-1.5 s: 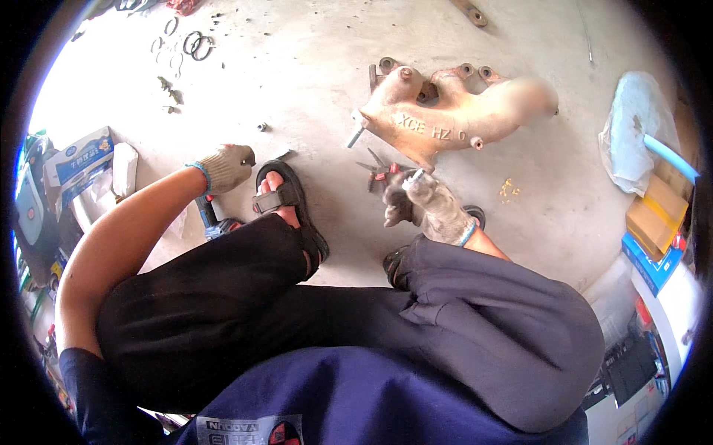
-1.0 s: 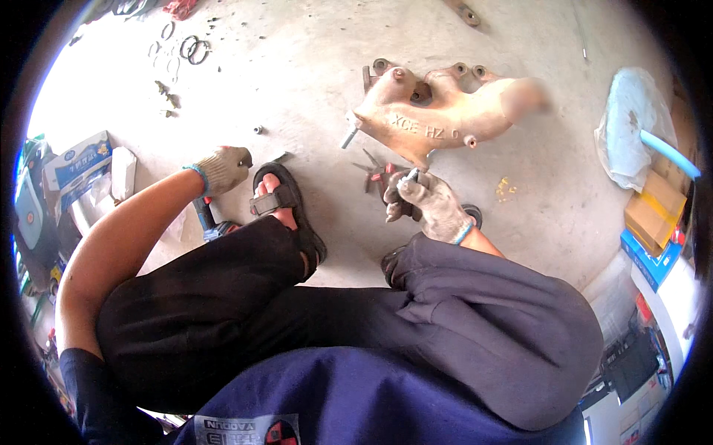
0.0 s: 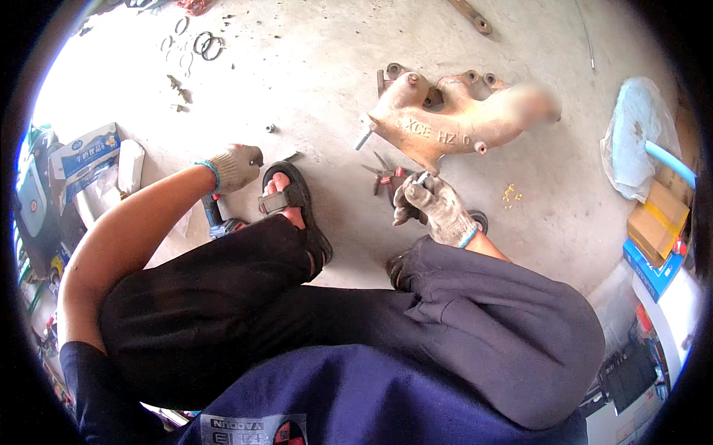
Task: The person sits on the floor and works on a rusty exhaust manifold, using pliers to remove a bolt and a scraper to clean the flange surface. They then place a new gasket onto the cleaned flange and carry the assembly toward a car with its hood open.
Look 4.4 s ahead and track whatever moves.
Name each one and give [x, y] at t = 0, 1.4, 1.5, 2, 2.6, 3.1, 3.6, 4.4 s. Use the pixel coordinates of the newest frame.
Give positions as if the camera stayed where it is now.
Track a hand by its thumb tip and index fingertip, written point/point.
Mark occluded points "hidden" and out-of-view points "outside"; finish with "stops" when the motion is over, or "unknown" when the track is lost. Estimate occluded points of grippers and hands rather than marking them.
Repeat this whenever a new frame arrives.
left hand: [253, 169]/[256, 163] [375, 130]/[375, 147] [378, 135]/[373, 150] [367, 146]/[360, 158] [315, 164]/[315, 149] [255, 142]/[254, 136] [259, 156]/[263, 144] [274, 155]/[274, 145]

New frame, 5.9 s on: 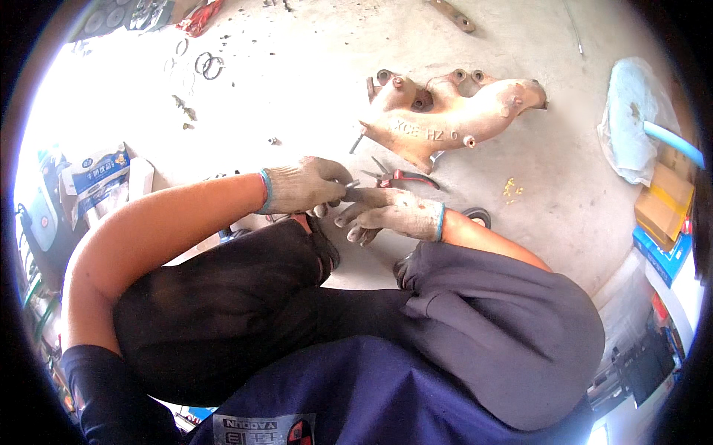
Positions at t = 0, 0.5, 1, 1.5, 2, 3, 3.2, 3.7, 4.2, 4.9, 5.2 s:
rusty exhaust manifold: [450, 119] [450, 119] [450, 119] [450, 119] [445, 111] [413, 94] [399, 97] [423, 86] stops
silver threaded stud with nuts: [351, 186] [248, 134] [271, 140] [264, 150] stops
left hand: [342, 200]/[343, 191] [245, 144]/[244, 137] [265, 146]/[258, 132] [313, 168]/[315, 158] [312, 180]/[315, 174] [344, 102]/[334, 100] [354, 106]/[342, 99] [334, 105]/[331, 108] [274, 183]/[277, 184] [273, 194]/[273, 193] [281, 206]/[278, 197]
right hand: [359, 219]/[339, 206] [463, 193]/[458, 183] [482, 178]/[478, 170] [573, 116]/[553, 128] [531, 93]/[506, 96] [530, 81]/[513, 91] [530, 95]/[535, 103] [521, 111]/[533, 73] [522, 156]/[525, 134] [487, 193]/[493, 184] [493, 186]/[495, 173]

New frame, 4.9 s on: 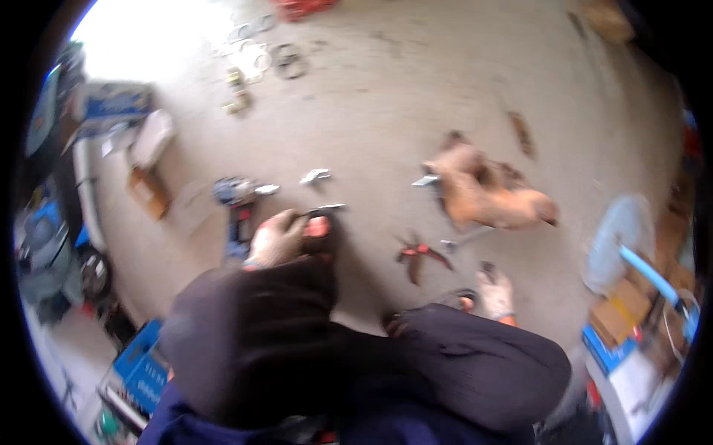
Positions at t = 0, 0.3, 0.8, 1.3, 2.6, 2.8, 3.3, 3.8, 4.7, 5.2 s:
rusty exhaust manifold: [486, 194] [486, 194] [486, 194] [486, 194] [486, 194] [486, 194] [488, 199] [536, 236] [473, 129] [419, 154]
left hand: [303, 223]/[299, 218] [308, 237]/[305, 226] [279, 109]/[275, 108] [302, 162]/[300, 158] [390, 164]/[386, 158] [437, 148]/[433, 156] [471, 148]/[462, 159] [431, 110]/[438, 113] [414, 38]/[387, 31] [425, 224]/[432, 211]
right hand: [478, 276]/[484, 268] [485, 272]/[489, 260] [499, 283]/[502, 275] [511, 289]/[513, 281] [555, 238]/[562, 226] [579, 183]/[591, 187] [553, 197]/[530, 181] [577, 247]/[604, 234] [588, 161]/[566, 129] [461, 158]/[447, 143]

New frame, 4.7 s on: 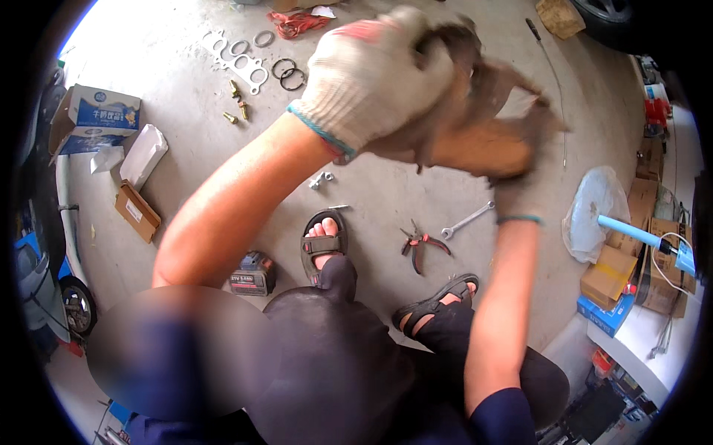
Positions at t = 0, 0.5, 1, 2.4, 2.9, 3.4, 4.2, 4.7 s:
rusty exhaust manifold: [474, 111] [420, 144] [381, 138] [406, 168] [431, 143] [412, 121] [422, 123] [422, 123]
left hand: [435, 51]/[411, 46] [433, 204]/[438, 191] [381, 196]/[385, 188] [451, 266]/[447, 263] [433, 232]/[434, 227] [367, 247]/[377, 238] [252, 45]/[249, 47] [276, 47]/[267, 45]
right hand: [554, 134]/[532, 114] [451, 151]/[437, 140] [453, 143]/[439, 134] [441, 199]/[467, 196] [460, 170]/[465, 174] [436, 145]/[439, 155] [551, 210]/[550, 201] [555, 242]/[547, 236]

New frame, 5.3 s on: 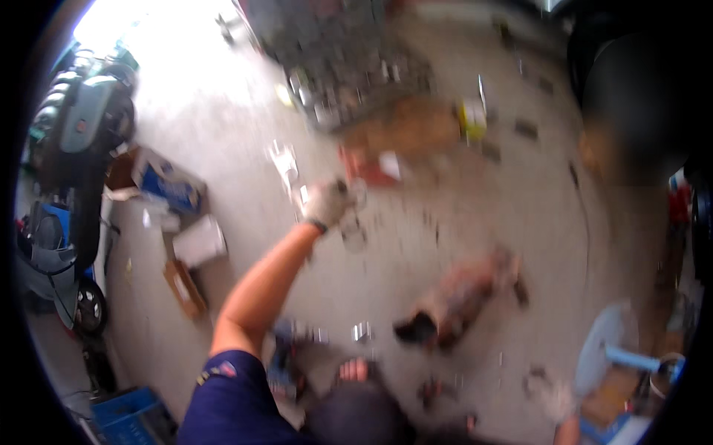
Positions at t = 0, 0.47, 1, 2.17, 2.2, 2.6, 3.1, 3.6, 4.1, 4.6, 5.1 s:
grey metal gasket ring: [355, 194] [411, 374] [428, 321] [423, 317] stops
grey metal gasket ring: [349, 200] [404, 374] [391, 347] hidden hidden [372, 338] [380, 357] [394, 350] [390, 346] [383, 335] [400, 326]
left hand: [354, 195]/[344, 194] [403, 372]/[396, 365] [395, 332]/[401, 328] [417, 313]/[396, 310] [418, 314]/[397, 312] [395, 309]/[384, 313] [381, 352]/[385, 341] [392, 346]/[387, 341] [390, 346]/[385, 339] [383, 345]/[382, 343] [393, 328]/[395, 334]
right hand: [528, 377]/[530, 366] [412, 384]/[420, 378] [436, 324]/[440, 299] [430, 319]/[442, 302] [430, 319]/[441, 303] [449, 326]/[461, 309] [467, 362]/[467, 345] [480, 357]/[481, 341] [480, 357]/[481, 341] [486, 361]/[492, 343] [487, 371]/[489, 355]

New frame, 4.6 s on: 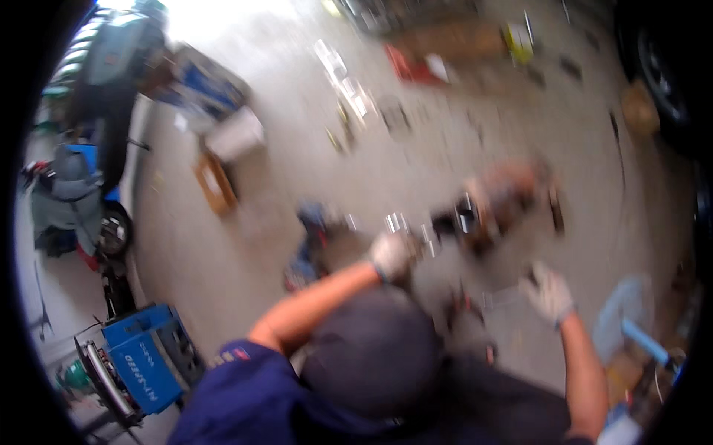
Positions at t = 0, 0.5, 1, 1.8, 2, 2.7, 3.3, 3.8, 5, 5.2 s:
grey metal gasket ring: [424, 239] [444, 227] stops
left hand: [423, 251]/[421, 250] [437, 229]/[437, 239] [443, 225]/[439, 243] [448, 233]/[445, 250] [442, 235]/[441, 250] [431, 246]/[428, 248] [444, 245]/[443, 241] [435, 252]/[436, 241] [454, 268]/[431, 239] [458, 273]/[440, 245]
right hand: [527, 287]/[534, 270] [526, 300]/[530, 284] [528, 298]/[531, 282] [530, 296]/[532, 284] [532, 296]/[534, 284] [532, 295]/[534, 283] [532, 292]/[535, 280] [518, 280]/[516, 263] [463, 353]/[455, 331] [457, 350]/[450, 329]

